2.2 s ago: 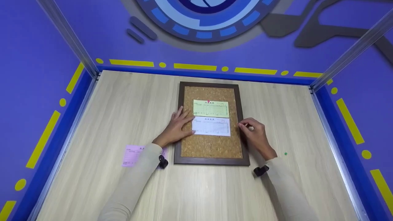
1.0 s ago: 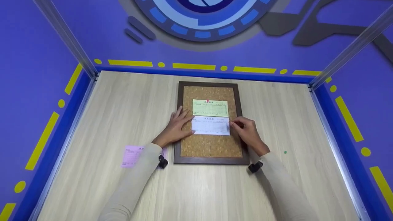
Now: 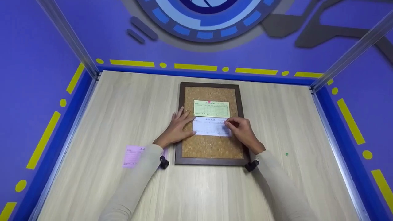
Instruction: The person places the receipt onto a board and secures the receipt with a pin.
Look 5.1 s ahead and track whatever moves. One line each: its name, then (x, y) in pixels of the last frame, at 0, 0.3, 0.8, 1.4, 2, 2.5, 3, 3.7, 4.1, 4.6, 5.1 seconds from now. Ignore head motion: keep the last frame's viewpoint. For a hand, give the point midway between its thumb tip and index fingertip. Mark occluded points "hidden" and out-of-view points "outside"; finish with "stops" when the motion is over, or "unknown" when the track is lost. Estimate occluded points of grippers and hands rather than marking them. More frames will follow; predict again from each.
red push pin: (225, 123) (222, 122) (220, 121) (217, 121) (214, 120) (212, 119) stops
right hand: (227, 125) (225, 125) (223, 124) (220, 123) (217, 123) stops

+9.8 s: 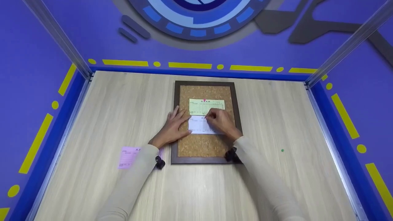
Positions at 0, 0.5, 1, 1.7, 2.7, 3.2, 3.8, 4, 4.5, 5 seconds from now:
right hand: (210, 121) (212, 118) (220, 119) (229, 124) (237, 127) (239, 128) stops

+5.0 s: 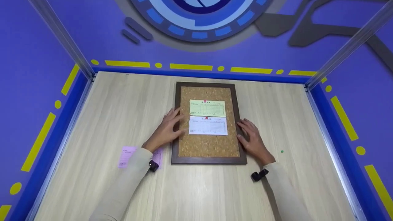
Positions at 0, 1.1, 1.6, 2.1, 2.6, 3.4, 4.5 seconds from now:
pink receipt: (135, 157) (135, 157) (135, 157) (135, 157) (135, 157) (135, 157) (142, 153)
left hand: (189, 125) (171, 135) (162, 138) (149, 141) (138, 144) (128, 151) (127, 147)

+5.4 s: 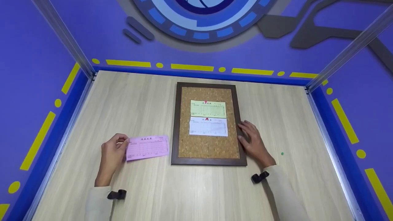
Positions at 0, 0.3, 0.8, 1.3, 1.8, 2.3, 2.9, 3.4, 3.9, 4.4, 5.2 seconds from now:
pink receipt: (147, 147) (148, 147) (145, 142) (145, 139) (146, 137) (148, 135) (149, 133) (150, 129) (162, 128) (172, 129) (187, 129)
left hand: (131, 142) (132, 140) (129, 136) (128, 133) (131, 131) (134, 129) (138, 126) (147, 121) (157, 120) (170, 120) (187, 121)

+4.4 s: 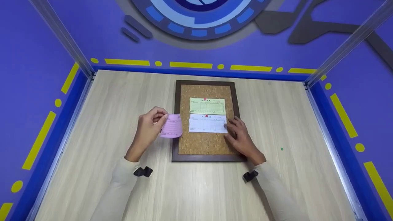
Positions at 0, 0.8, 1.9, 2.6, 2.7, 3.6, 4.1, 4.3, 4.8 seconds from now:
pink receipt: (172, 126) (186, 126) (202, 131) (205, 133) (206, 134) (207, 135) stops
left hand: (170, 118) (187, 118) (196, 121) (191, 124) (191, 125) (192, 129) (192, 131) stops
right hand: (226, 131) (217, 132) (217, 135) (225, 136) (225, 137) (227, 138) stops

